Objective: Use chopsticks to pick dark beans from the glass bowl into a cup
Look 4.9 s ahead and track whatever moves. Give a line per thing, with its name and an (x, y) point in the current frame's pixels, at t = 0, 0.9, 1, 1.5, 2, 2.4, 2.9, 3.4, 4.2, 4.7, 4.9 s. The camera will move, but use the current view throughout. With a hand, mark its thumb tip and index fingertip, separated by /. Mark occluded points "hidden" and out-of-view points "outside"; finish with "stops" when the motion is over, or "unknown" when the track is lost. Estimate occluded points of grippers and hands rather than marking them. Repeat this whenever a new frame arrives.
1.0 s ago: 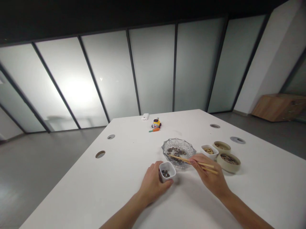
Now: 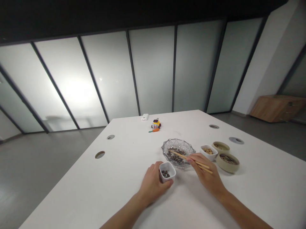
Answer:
pair of wooden chopsticks: (191, 161) (202, 160) (204, 161) (197, 159) (195, 159) (197, 160) (195, 161) (198, 160) (196, 154) (194, 158) (201, 156)
right hand: (189, 159)/(186, 161) (203, 153)/(197, 156) (202, 154)/(197, 159) (195, 156)/(192, 158) (193, 158)/(190, 159) (193, 158)/(191, 160) (191, 159)/(190, 162) (195, 157)/(193, 159) (204, 146)/(203, 151) (202, 147)/(201, 153) (209, 145)/(206, 151)

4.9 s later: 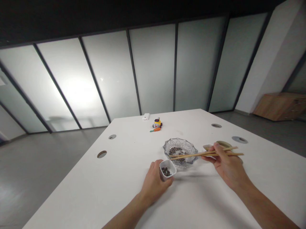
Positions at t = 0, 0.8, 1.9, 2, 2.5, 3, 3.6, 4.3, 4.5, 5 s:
pair of wooden chopsticks: (206, 155) (201, 159) (198, 159) (197, 159) (197, 159) (196, 157) (196, 157) (196, 158) stops
right hand: (214, 143)/(211, 150) (197, 156)/(195, 160) (196, 158)/(193, 159) (196, 157)/(192, 158) (195, 157)/(193, 160) (195, 156)/(192, 158) (197, 155)/(193, 156) (195, 156)/(192, 159) stops

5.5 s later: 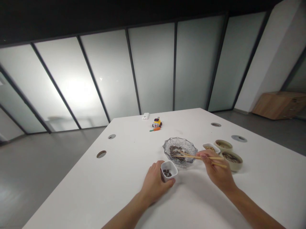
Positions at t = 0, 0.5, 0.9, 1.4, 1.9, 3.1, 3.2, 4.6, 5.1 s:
pair of wooden chopsticks: (201, 158) (199, 157) (199, 158) (199, 157) (198, 157) (198, 158) (198, 158) (192, 160) (194, 160)
right hand: (201, 154)/(196, 157) (199, 154)/(195, 157) (196, 156)/(194, 158) (198, 154)/(195, 156) (196, 155)/(193, 158) (198, 156)/(194, 159) (197, 156)/(194, 159) (190, 159)/(188, 162) (192, 158)/(190, 161)

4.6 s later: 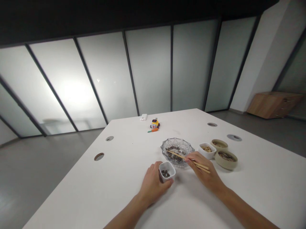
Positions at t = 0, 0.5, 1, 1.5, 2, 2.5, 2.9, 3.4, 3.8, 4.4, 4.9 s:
small white square cup: (167, 172) (167, 172) (164, 169) (161, 167) (162, 167) (164, 169) stops
pair of wooden chopsticks: (188, 160) (189, 160) (196, 151) (193, 155) (196, 152) (193, 158) stops
left hand: (169, 182)/(166, 170) (169, 181)/(166, 169) (166, 178)/(162, 166) (165, 173)/(159, 161) (165, 174)/(160, 163) (166, 178)/(163, 165) (166, 178)/(164, 166) stops
right hand: (186, 160)/(185, 162) (188, 158)/(186, 161) (201, 145)/(201, 149) (199, 148)/(198, 152) (202, 146)/(201, 150) (191, 156)/(189, 159) stops

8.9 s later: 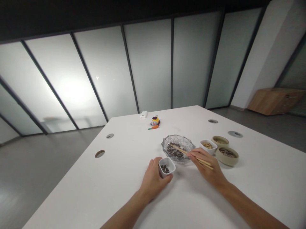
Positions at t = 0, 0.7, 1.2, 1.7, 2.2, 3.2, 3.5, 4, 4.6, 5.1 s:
right hand: (190, 155)/(187, 157) (189, 156)/(185, 157) (192, 153)/(187, 154) (188, 153)/(185, 154) (191, 153)/(186, 153) (198, 151)/(192, 155) (192, 151)/(190, 156) (191, 154)/(187, 157) stops

